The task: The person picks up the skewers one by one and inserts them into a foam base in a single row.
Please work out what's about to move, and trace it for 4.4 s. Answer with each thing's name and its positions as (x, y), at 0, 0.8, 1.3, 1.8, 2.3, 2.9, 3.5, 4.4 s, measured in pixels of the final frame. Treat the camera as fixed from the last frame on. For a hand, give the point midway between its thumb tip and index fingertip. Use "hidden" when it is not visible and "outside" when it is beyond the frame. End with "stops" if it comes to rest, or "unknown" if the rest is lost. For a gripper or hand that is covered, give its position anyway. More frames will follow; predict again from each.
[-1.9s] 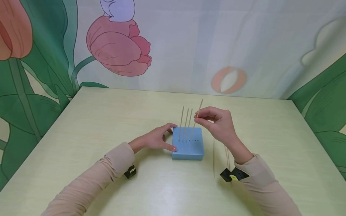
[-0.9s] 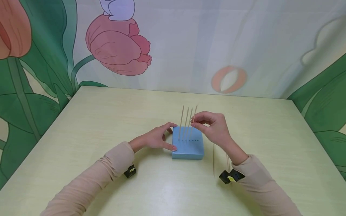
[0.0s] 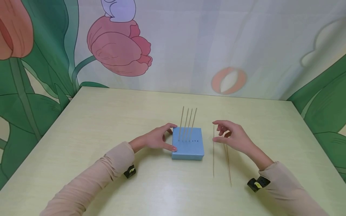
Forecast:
thin wooden skewer: (228, 157) (228, 157) (228, 157) (231, 156) (235, 144) (235, 124) (223, 117) (203, 117)
right hand: (209, 129) (221, 136) (221, 137) (225, 135) (230, 120) (229, 117) (218, 115) (200, 117)

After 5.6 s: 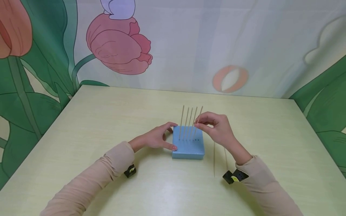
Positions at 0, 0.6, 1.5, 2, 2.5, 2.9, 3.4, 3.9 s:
thin wooden skewer: (226, 157) (226, 157) (226, 157) (225, 157) (227, 157) (231, 149) (228, 132) (218, 120)
right hand: (194, 124) (208, 127) (218, 136) (218, 136) (220, 136) (226, 125) (227, 110) (216, 112)

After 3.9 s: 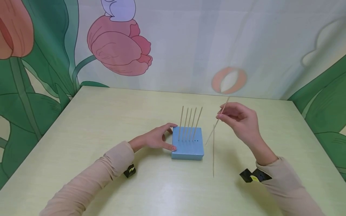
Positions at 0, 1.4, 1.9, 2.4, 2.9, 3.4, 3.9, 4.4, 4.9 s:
thin wooden skewer: (217, 121) (200, 124) stops
thin wooden skewer: (214, 151) (214, 151) (214, 151) (214, 151) (213, 149) (215, 150) (217, 139) (217, 129) (215, 120)
right hand: (216, 113) (197, 122) (204, 123) (210, 126) (210, 130) (211, 130) (213, 119) (214, 118) (211, 117)

